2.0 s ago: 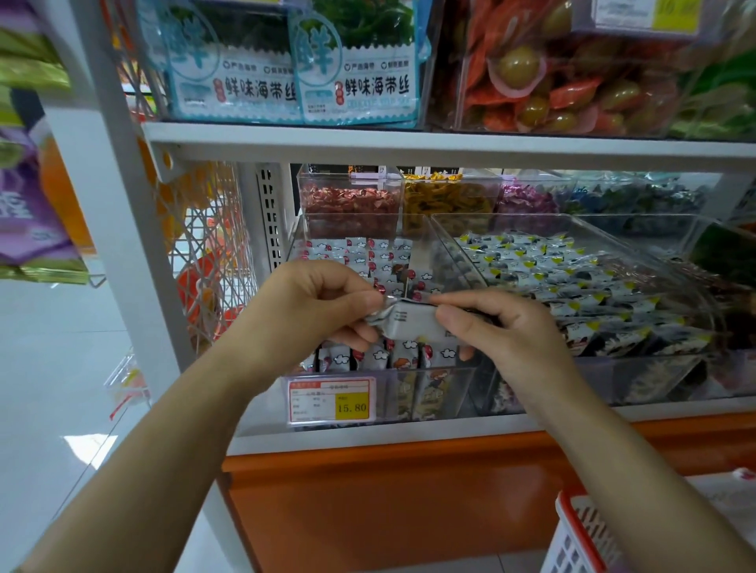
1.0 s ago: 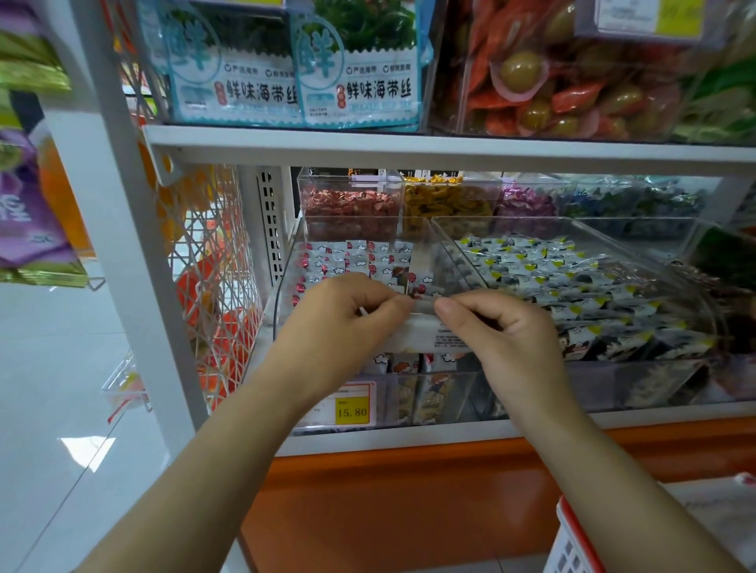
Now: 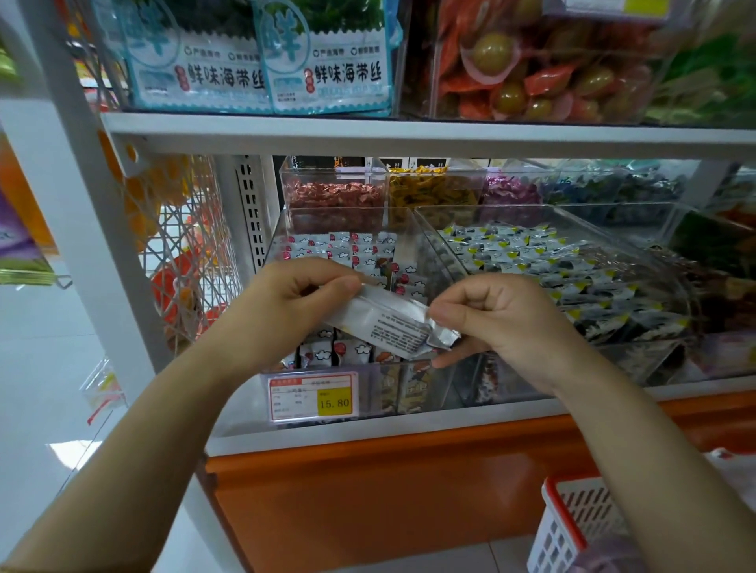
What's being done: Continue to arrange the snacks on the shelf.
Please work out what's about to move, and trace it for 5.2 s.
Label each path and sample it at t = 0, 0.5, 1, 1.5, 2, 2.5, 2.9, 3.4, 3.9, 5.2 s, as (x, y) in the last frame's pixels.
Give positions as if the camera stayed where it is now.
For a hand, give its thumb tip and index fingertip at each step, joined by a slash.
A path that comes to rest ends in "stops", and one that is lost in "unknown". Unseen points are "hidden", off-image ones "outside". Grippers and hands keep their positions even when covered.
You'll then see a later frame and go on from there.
small white cartoon snack packet: (387, 320) (371, 300) (469, 238) (426, 218) (392, 246) hidden hidden hidden hidden hidden
small white cartoon snack packet: hidden hidden hidden hidden hidden hidden (384, 255) (415, 221) (378, 272) (398, 285)
left hand: (354, 276)/(380, 287) (331, 254)/(333, 295) (384, 253)/(375, 226) (403, 267)/(390, 270) (384, 265)/(383, 272) (360, 278)/(361, 274) (359, 279)/(361, 267) (349, 250)/(341, 221) (315, 254)/(335, 276) (371, 295)/(376, 256)
right hand: (431, 312)/(423, 320) (406, 327)/(399, 279) (479, 236)/(497, 222) (428, 210)/(438, 199) (388, 243)/(386, 244) (396, 245)/(386, 252) (384, 239)/(381, 239) (450, 196)/(451, 202) (438, 264)/(432, 264) (439, 268)/(430, 257)

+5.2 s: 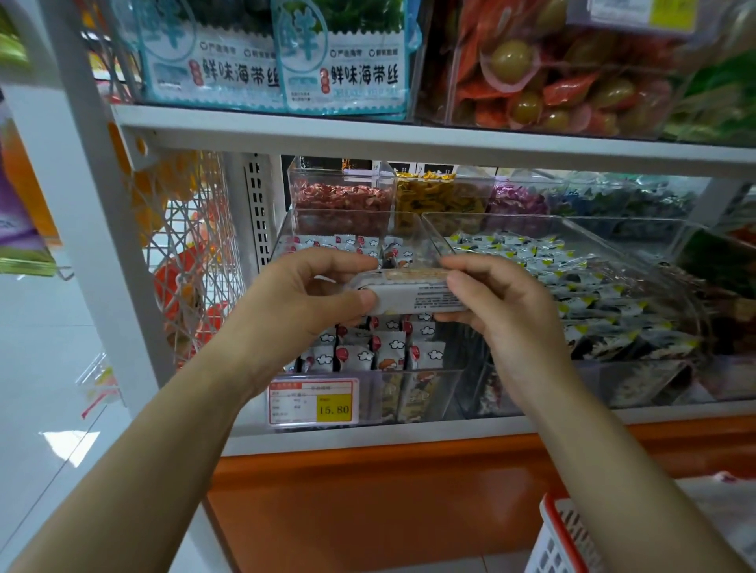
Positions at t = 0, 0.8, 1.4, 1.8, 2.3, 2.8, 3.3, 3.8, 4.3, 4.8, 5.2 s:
small white cartoon snack packet: (405, 292) (411, 316) (405, 319) (409, 328) (379, 289) (482, 229) (464, 227) (461, 231) (412, 225) (389, 260) hidden
left hand: (377, 301)/(384, 261) (398, 304)/(374, 301) (392, 301)/(378, 309) (386, 310)/(398, 292) (358, 273)/(361, 271) (396, 241)/(387, 239) (415, 259)/(403, 276) (408, 267)/(397, 263) (395, 263)/(390, 262) (386, 262)/(369, 279) (382, 264)/(370, 283)
right hand: (446, 276)/(438, 264) (429, 284)/(423, 298) (429, 285)/(420, 298) (438, 312)/(434, 324) (416, 298)/(406, 274) (498, 224)/(508, 223) (486, 225)/(501, 233) (483, 227)/(495, 235) (412, 214)/(420, 196) (400, 249)/(395, 256) (397, 222)/(393, 223)

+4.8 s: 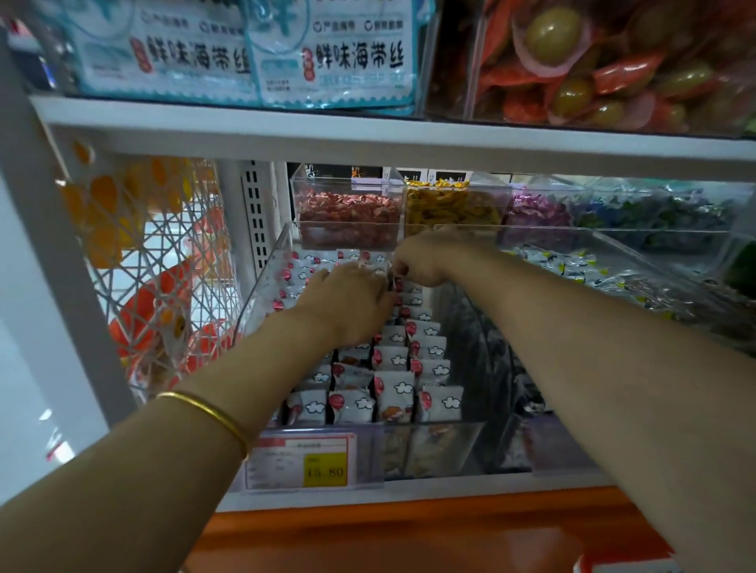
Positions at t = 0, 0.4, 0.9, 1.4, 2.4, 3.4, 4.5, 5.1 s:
small white cartoon snack packet: hidden (399, 254) (400, 254) (405, 319) (373, 334) (390, 345) (373, 396) (380, 380)
left hand: (392, 283)/(373, 302) (387, 286)/(374, 305) (380, 276)/(363, 296) (346, 323)/(354, 328) (297, 308)/(294, 376) (320, 338)/(337, 303) (357, 428)/(355, 372) (334, 354)/(348, 346)
right hand: (408, 267)/(402, 274) (405, 236)/(401, 237) (411, 223)/(413, 228) (479, 283)/(467, 295) (461, 320)/(447, 344) (442, 337)/(428, 306) (421, 346)/(416, 368) (442, 351)/(411, 368)

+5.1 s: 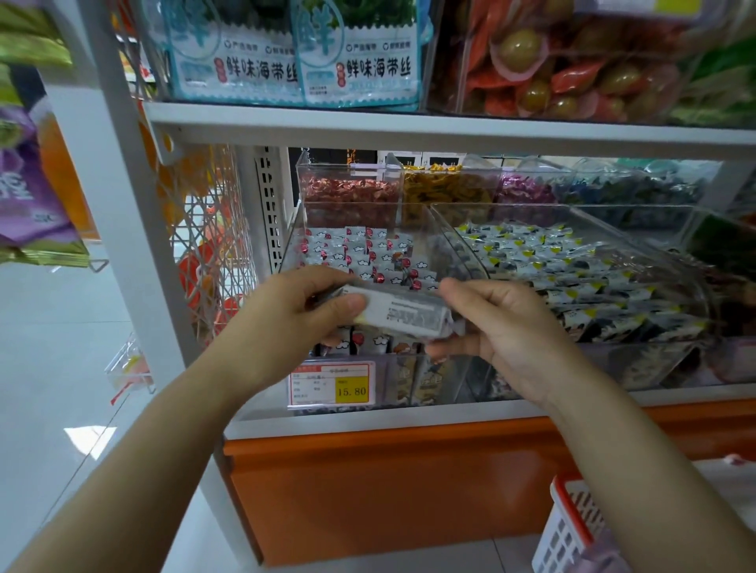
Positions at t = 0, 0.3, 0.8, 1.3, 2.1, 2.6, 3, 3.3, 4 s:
small white cartoon snack packet: (396, 312) (410, 281) (451, 211) (461, 211) (390, 241) hidden hidden hidden hidden
left hand: (361, 292)/(371, 288) (367, 253)/(382, 264) (397, 245)/(404, 238) (410, 246)/(404, 244) (387, 254)/(371, 271) (387, 259)/(373, 269) (386, 267)/(376, 266) (390, 268)/(382, 247) (406, 286)/(395, 261)
right hand: (442, 287)/(418, 305) (422, 275)/(421, 242) (465, 202)/(469, 200) (471, 210)/(483, 200) (398, 228)/(397, 223) (378, 227)/(397, 227) (380, 218)/(409, 235) (395, 215)/(408, 220) (431, 228)/(422, 232)

